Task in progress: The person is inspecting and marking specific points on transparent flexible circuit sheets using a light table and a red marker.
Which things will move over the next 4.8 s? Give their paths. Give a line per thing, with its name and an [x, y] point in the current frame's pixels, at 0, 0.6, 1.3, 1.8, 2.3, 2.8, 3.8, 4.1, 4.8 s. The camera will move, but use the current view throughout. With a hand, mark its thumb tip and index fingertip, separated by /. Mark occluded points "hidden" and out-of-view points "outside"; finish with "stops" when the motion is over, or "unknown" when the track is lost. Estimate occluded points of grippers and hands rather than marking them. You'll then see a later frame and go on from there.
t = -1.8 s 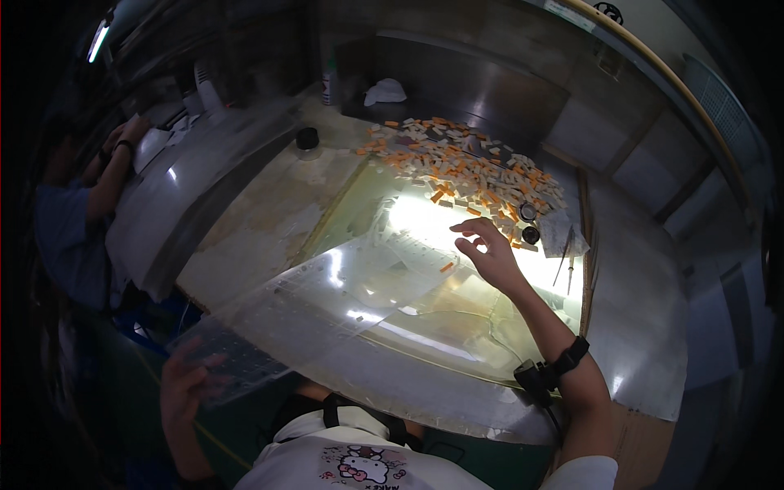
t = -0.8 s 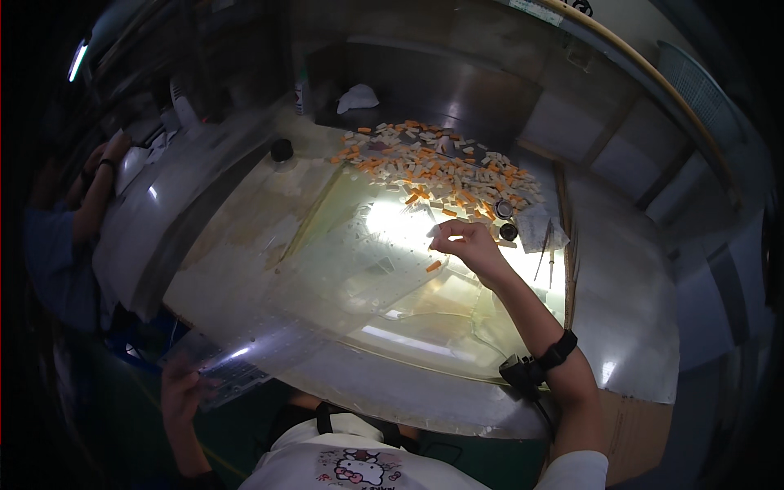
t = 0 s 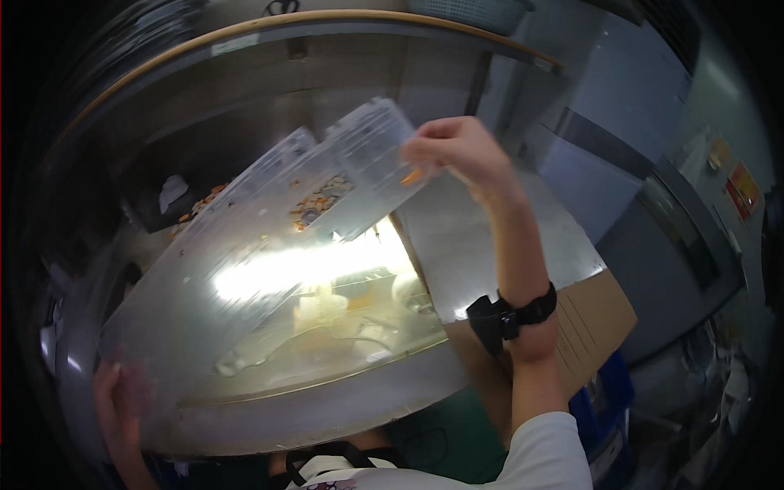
transparent flexible circuit sheet: [251, 257] [507, 277] [511, 282] [510, 279] [508, 276] [507, 273] [504, 266] [501, 260] [493, 250]
left hand: [113, 365]/[119, 346] [429, 270]/[432, 284] [435, 274]/[429, 292] [432, 276]/[425, 292] [427, 272]/[415, 281] [426, 259]/[417, 265] [422, 254]/[416, 264] [417, 249]/[412, 257] [412, 235]/[406, 244]
right hand: [412, 151]/[413, 156] [607, 244]/[607, 240] [594, 264]/[597, 256] [594, 264]/[597, 257] [592, 256]/[595, 258] [588, 254]/[593, 255] [582, 252]/[588, 246] [579, 247]/[585, 242] [575, 239]/[580, 235]

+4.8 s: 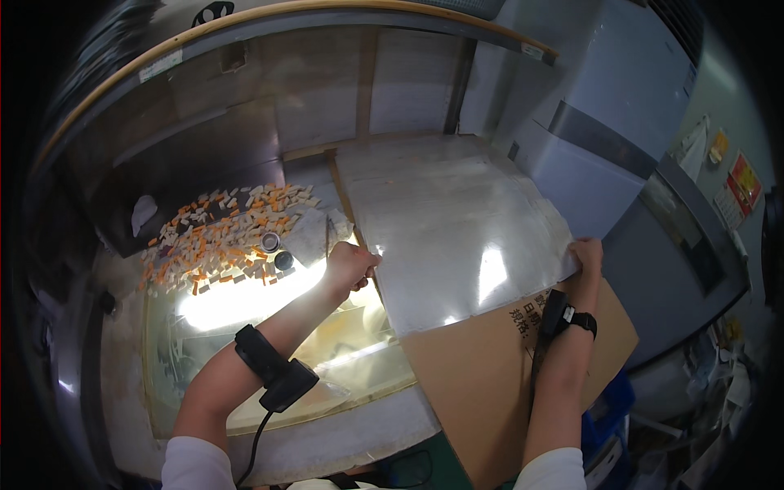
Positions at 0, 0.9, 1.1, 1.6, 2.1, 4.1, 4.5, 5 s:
transparent flexible circuit sheet: [478, 267] [480, 264] [481, 261] [476, 246] [480, 245] [469, 268] stops
transparent flexible circuit sheet: hidden hidden hidden hidden [66, 385] [73, 408] [67, 401] [62, 370]
left hand: [380, 258]/[374, 268] [381, 257]/[374, 269] [383, 260]/[376, 271] [387, 264]/[382, 280] [406, 312]/[399, 334] [89, 384]/[71, 370] [82, 388]/[64, 374] [83, 384]/[54, 362]
right hand: [572, 248]/[578, 244] [574, 246]/[578, 242] [574, 252]/[577, 247] [576, 244]/[579, 241] [575, 242]/[577, 241] [581, 248]/[578, 247] [597, 247]/[586, 240] [587, 149]/[574, 130]

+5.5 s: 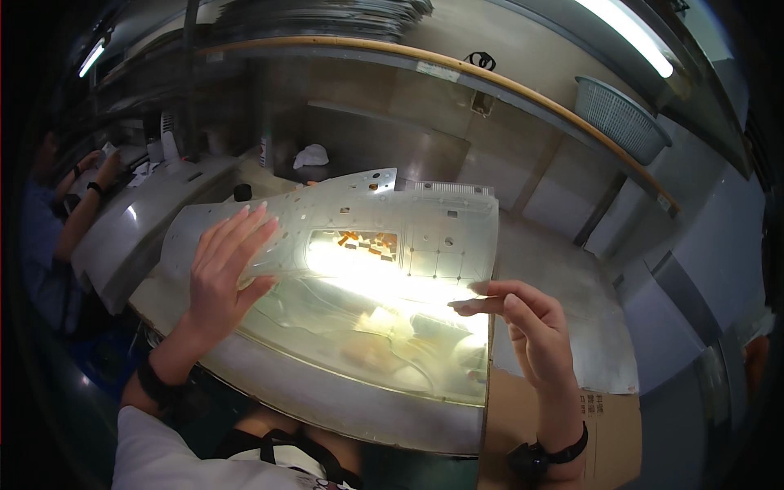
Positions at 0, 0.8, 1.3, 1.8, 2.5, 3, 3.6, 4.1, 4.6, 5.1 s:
transparent flexible circuit sheet: [331, 239] [346, 265] [321, 315] [278, 308] [284, 298] [303, 298] [320, 297] [327, 303] [332, 310] [341, 303]
left hand: [279, 279]/[270, 224] [296, 303]/[293, 252] [294, 346]/[296, 295] [188, 274]/[184, 260] [209, 268]/[218, 267] [202, 269]/[210, 272] [189, 266]/[197, 266] [192, 262]/[197, 261] [310, 318]/[322, 284] [378, 352]/[394, 316]
right hand: [502, 300]/[478, 289] [479, 310]/[466, 306] [451, 329]/[444, 319] [458, 329]/[456, 327] [464, 327]/[463, 325] [460, 329]/[456, 317] [457, 322]/[453, 312] [455, 320]/[440, 321] [451, 322]/[445, 332] [446, 321]/[446, 334]

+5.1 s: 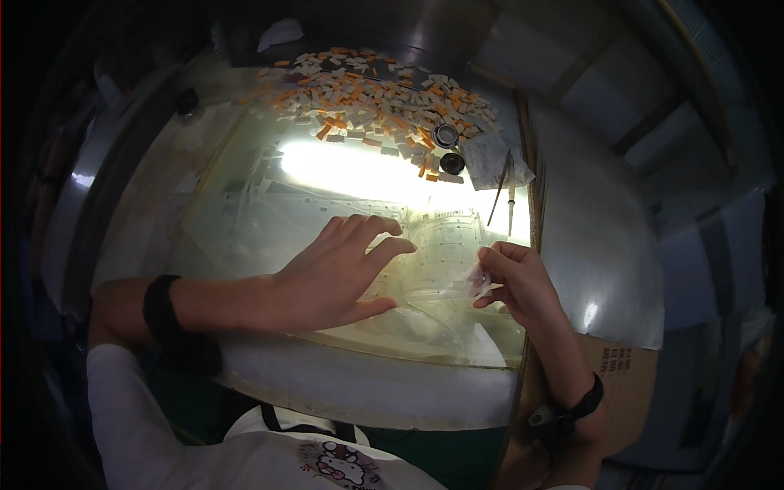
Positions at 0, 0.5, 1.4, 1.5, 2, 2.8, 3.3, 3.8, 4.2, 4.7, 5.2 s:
transparent flexible circuit sheet: [321, 243] [320, 237] [291, 221] [291, 223] [298, 235] [263, 235] [259, 247] [250, 252] [263, 241] [283, 213] [298, 217]
white pen-shaped craft knife: [511, 211] [511, 211] [511, 211] [511, 211] [511, 211] [511, 211] [520, 206] [524, 206] [418, 219] [397, 220] [409, 264]
left hand: [385, 303]/[406, 249] [329, 240]/[332, 233] [234, 253]/[234, 250] [238, 251]/[239, 244] [274, 238]/[273, 235] [197, 260]/[204, 241] [233, 236]/[227, 231] [272, 210]/[216, 128] [292, 228]/[313, 201] [267, 255]/[292, 224] [270, 258]/[295, 248]
right hand: [481, 250]/[480, 268] [478, 253]/[477, 267] [489, 253]/[485, 250] [490, 252]/[486, 249] [484, 257]/[480, 252] [417, 198]/[415, 195] [517, 195]/[526, 178] [530, 208]/[506, 184] [426, 209]/[417, 214] [346, 208]/[345, 216] [339, 249]/[338, 233]

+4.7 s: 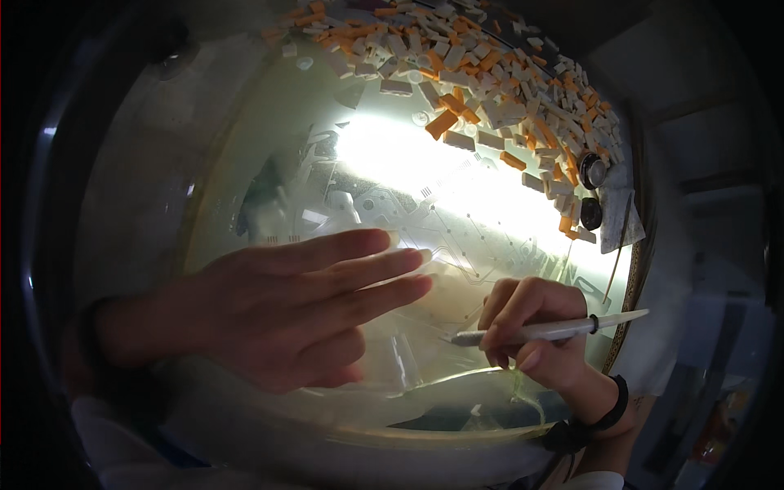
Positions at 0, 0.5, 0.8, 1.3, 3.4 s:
transparent flexible circuit sheet: [368, 282] [384, 273] [378, 273] [377, 275] [385, 277]
white pen-shaped craft knife: [549, 330] [540, 374] [535, 384] [535, 385] [538, 403]
left hand: [350, 362]/[387, 306] [349, 354]/[401, 360] [344, 369]/[379, 365] [352, 393]/[408, 368] [349, 379]/[389, 368]
right hand: [518, 352]/[492, 330] [466, 361]/[471, 343] [465, 360]/[475, 348] [462, 358]/[472, 343] [454, 372]/[454, 353]

